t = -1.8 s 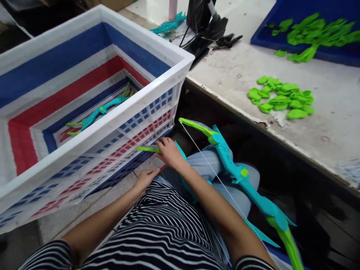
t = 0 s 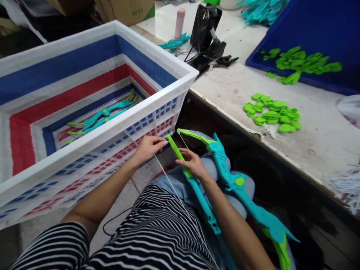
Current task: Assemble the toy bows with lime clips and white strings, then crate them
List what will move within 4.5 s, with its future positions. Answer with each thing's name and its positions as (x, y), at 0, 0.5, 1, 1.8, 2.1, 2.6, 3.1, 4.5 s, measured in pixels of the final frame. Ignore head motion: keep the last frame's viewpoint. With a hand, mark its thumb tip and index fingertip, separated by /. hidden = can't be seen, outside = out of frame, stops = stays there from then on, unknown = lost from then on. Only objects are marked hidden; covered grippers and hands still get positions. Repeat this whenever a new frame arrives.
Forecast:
teal and lime toy bow: (238, 184) (238, 184) (238, 184) (238, 184) (238, 184) (238, 184) (238, 184) (249, 198)
teal and lime toy bow: (210, 216) (209, 217) (209, 219) (223, 216) (219, 204) (217, 177) (211, 166) (216, 221)
white string: (184, 143) (184, 143) (184, 143) (184, 143) (184, 143) (184, 143) hidden (218, 201)
white string: (173, 189) (175, 187) (175, 188) (208, 125) (209, 193) (211, 211) (207, 200) (184, 209)
left hand: (168, 142)/(168, 145) (169, 139)/(169, 143) (174, 141)/(170, 138) (180, 139)/(186, 140) (199, 142)/(199, 143) (188, 123)/(185, 124) (196, 130)/(188, 131) (176, 189)/(183, 187)
right hand: (176, 161)/(175, 150) (176, 161)/(176, 149) (177, 147)/(174, 140) (229, 108)/(223, 112) (224, 115)/(219, 118) (186, 137)/(183, 138) (190, 130)/(184, 127) (225, 178)/(235, 170)

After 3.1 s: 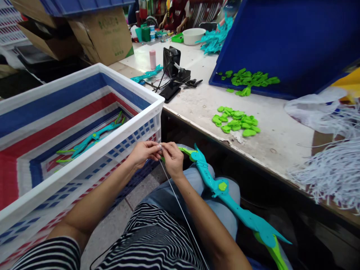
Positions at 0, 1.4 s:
teal and lime toy bow: (222, 188) (231, 203)
teal and lime toy bow: (183, 177) (201, 233)
white string: (181, 210) (170, 225)
left hand: (166, 146)/(161, 148) (161, 205)/(168, 202)
right hand: (162, 146)/(157, 144) (207, 186)/(215, 177)

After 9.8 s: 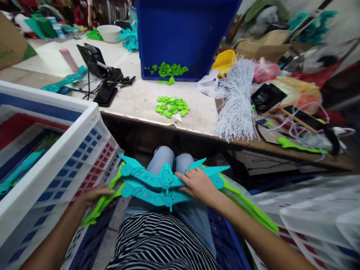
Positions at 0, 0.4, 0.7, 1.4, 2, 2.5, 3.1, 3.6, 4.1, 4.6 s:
teal and lime toy bow: (166, 176) (168, 162) (179, 168) (180, 160) (182, 161) (180, 163) (179, 162) (181, 162) stops
teal and lime toy bow: (166, 188) (170, 182) (170, 182) (173, 185) (179, 188) stops
lime plastic clip: hidden hidden hidden (198, 123) (196, 131) (182, 158) (180, 158) (182, 158) hidden hidden
left hand: (116, 191)/(117, 192) (152, 164)/(150, 152) (175, 176)/(176, 160) (170, 184)/(170, 176) (181, 153)/(181, 149) (187, 152)/(184, 156) (185, 155)/(182, 156) (179, 158)/(183, 152) (180, 160)/(181, 156) (185, 156)/(182, 158)
right hand: (180, 185)/(176, 171) (180, 167)/(174, 158) (186, 171)/(184, 164) (196, 122)/(197, 117) (193, 133)/(194, 131) (180, 160)/(179, 158) (177, 161)/(179, 151) (180, 175)/(180, 169) unknown

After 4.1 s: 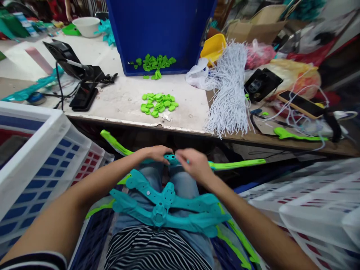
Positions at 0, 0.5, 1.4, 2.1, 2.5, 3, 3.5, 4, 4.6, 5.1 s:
teal and lime toy bow: (172, 160) (173, 162) (176, 164) (175, 160) (172, 161) (175, 160) (169, 160) (169, 162) (156, 162) (164, 164)
lime plastic clip: hidden (174, 108) (176, 165) (174, 156) (172, 159) (175, 161) (168, 161) (169, 163) (156, 161) (164, 162)
left hand: (169, 164)/(171, 158) (174, 159)/(172, 160) (178, 166)/(172, 162) (170, 164)/(176, 159) (140, 159)/(137, 142) (128, 149)/(133, 139) (122, 154)/(127, 146) (120, 160)/(123, 156) (116, 168)/(115, 157) (201, 206)/(201, 194)

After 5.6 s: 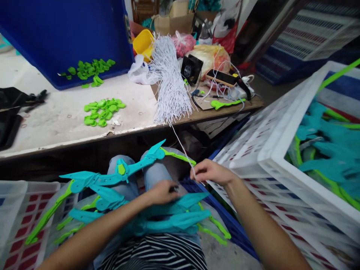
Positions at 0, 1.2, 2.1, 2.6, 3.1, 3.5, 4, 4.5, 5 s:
teal and lime toy bow: (121, 170) (122, 170) (126, 170) (125, 168) (138, 157) (129, 165) (128, 164) (113, 172) (112, 176)
white string: (182, 147) (184, 143) (159, 165) (114, 206) (97, 193) (94, 185) (98, 181) (78, 189) (73, 190)
left hand: (180, 195)/(182, 191) (191, 170)/(194, 169) (121, 160)/(122, 164) (99, 189)/(102, 184) (25, 185)/(37, 187) (17, 176)/(28, 178) (28, 169)/(36, 171) (17, 176)/(33, 174) (6, 183)/(28, 177)
right hand: (192, 175)/(190, 174) (198, 164)/(195, 165) (194, 167)/(198, 155) (136, 170)/(132, 163) (124, 162)/(117, 155) (123, 167)/(120, 161) (121, 168)/(118, 162) (97, 165)/(95, 163) (33, 177)/(43, 175)

